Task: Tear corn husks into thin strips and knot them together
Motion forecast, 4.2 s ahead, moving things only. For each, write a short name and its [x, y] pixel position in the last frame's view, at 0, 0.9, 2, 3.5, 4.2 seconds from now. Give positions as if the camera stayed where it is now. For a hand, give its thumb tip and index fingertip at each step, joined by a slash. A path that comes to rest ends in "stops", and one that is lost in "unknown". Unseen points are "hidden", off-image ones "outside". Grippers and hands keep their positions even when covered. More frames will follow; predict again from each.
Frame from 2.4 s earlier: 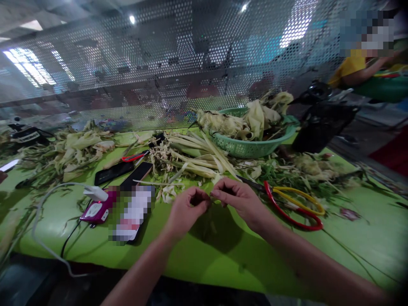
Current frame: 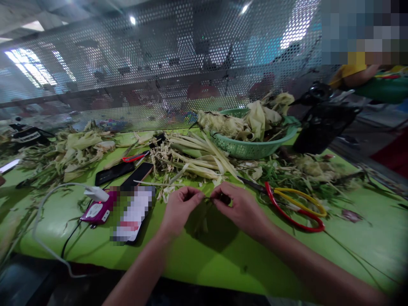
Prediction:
knotted corn husk strips: [204, 215] [196, 200] [208, 201] [192, 213] [186, 211]
scissors with red and yellow handles: [280, 199] [280, 199] [280, 199] [289, 201] [252, 202]
left hand: [205, 196]/[201, 196] [191, 186]/[187, 182] [214, 206]/[215, 186] [200, 188]/[200, 190] [194, 184]/[197, 187]
right hand: [216, 199]/[214, 201] [225, 199]/[217, 192] [221, 188]/[222, 191] [294, 204]/[281, 183] [248, 210]/[245, 191]

